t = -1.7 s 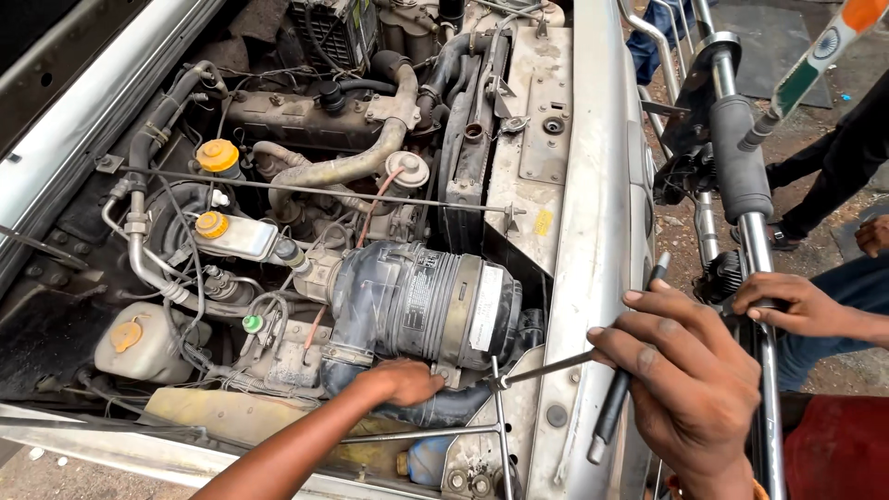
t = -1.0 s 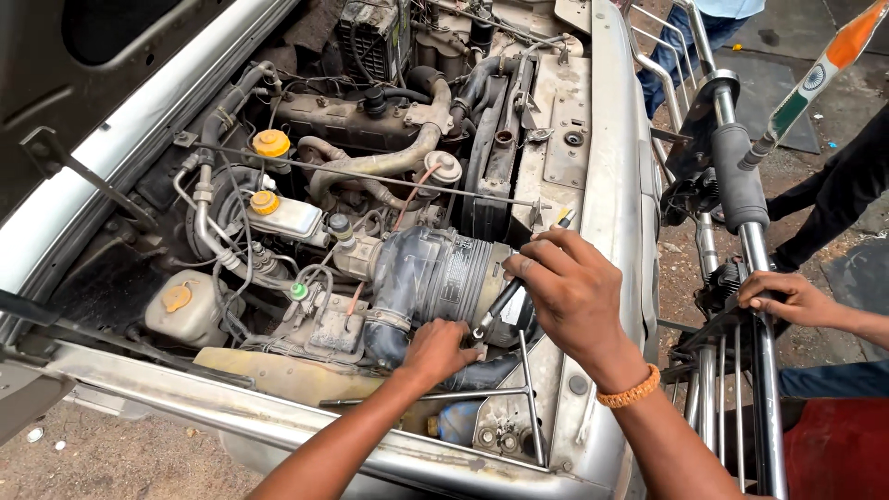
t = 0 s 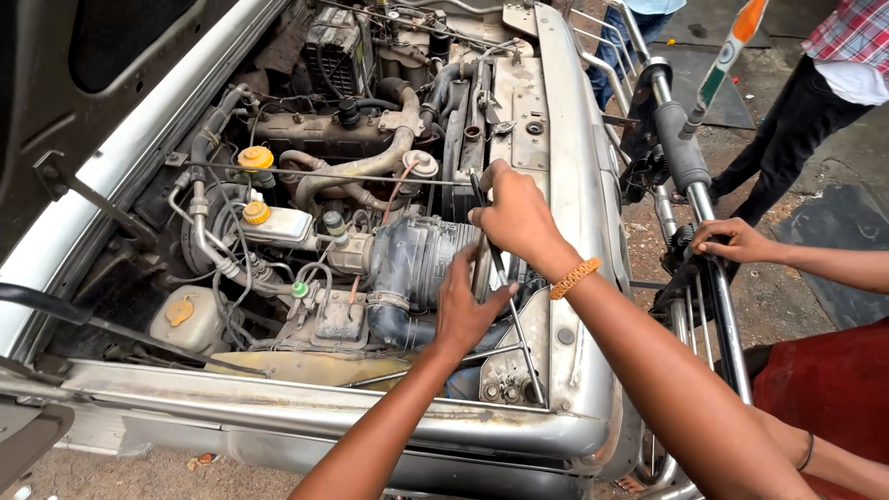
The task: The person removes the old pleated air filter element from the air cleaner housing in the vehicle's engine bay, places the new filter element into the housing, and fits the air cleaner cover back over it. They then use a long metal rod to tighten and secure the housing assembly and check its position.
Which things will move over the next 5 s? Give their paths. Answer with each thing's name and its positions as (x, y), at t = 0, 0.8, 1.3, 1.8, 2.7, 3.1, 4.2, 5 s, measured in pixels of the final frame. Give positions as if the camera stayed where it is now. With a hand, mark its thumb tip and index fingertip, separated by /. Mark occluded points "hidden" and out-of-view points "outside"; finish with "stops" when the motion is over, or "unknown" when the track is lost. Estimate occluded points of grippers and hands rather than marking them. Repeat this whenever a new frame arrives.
T-handle socket wrench with black grip: (486, 233) (468, 234) (477, 239) (472, 230) (476, 217) (477, 217) (496, 220) (485, 234)
left hand: (513, 283)/(478, 245) (470, 220)/(480, 229) (443, 193)/(470, 219) (469, 214)/(486, 209) (499, 230)/(509, 238) (507, 225)/(493, 219) (527, 250)/(526, 258) (493, 227)/(498, 234)
right hand: (474, 214)/(490, 186) (456, 227)/(479, 216) (490, 188)/(488, 188) (472, 234)/(483, 205) (465, 225)/(484, 214) (510, 195)/(526, 188) (499, 245)/(515, 226) (499, 201)/(520, 213)

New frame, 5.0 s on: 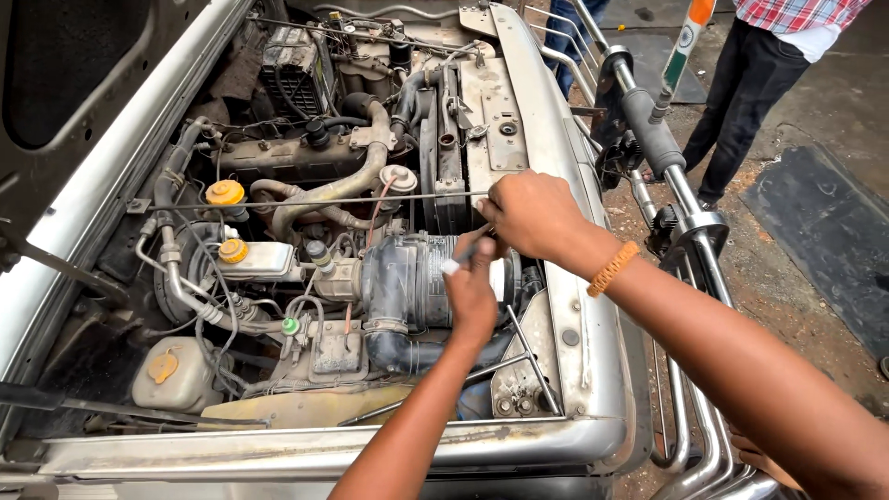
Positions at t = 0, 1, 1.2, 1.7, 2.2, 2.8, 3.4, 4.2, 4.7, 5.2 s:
T-handle socket wrench with black grip: (476, 244) (476, 257) (470, 242) (453, 240) (469, 215) (482, 253) (476, 253) (476, 242) (508, 287) (488, 279)
left hand: (484, 238)/(489, 243) (466, 207)/(483, 223) (465, 215)/(483, 220) (453, 228)/(462, 233) (485, 255)/(483, 234) (504, 265)/(475, 234) (468, 231)/(485, 247) (482, 218)/(509, 242) (523, 280)/(515, 269) (503, 271)/(494, 258)
right hand: (487, 208)/(509, 218) (496, 248)/(461, 219) (475, 258)/(476, 226) (466, 205)/(496, 213) (461, 225)/(496, 236) (489, 245)/(464, 209) (497, 271)/(509, 261) (477, 269)/(481, 215) (486, 278)/(483, 256) (453, 252)/(487, 256)

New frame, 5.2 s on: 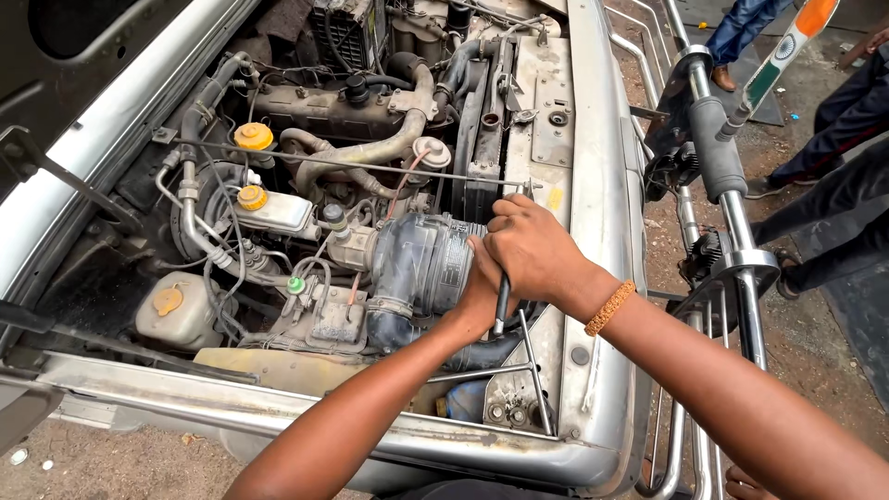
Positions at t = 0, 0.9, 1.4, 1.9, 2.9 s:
T-handle socket wrench with black grip: (504, 282) (490, 277) (545, 298) (650, 293) (639, 349)
left hand: (522, 274)/(516, 259) (532, 260)/(526, 235) (452, 280)/(453, 250) (461, 249)/(448, 248) (461, 248)/(452, 257)
right hand: (473, 250)/(508, 260) (477, 232)/(502, 253) (517, 259)/(554, 259) (659, 246)/(635, 277) (666, 296)/(640, 331)

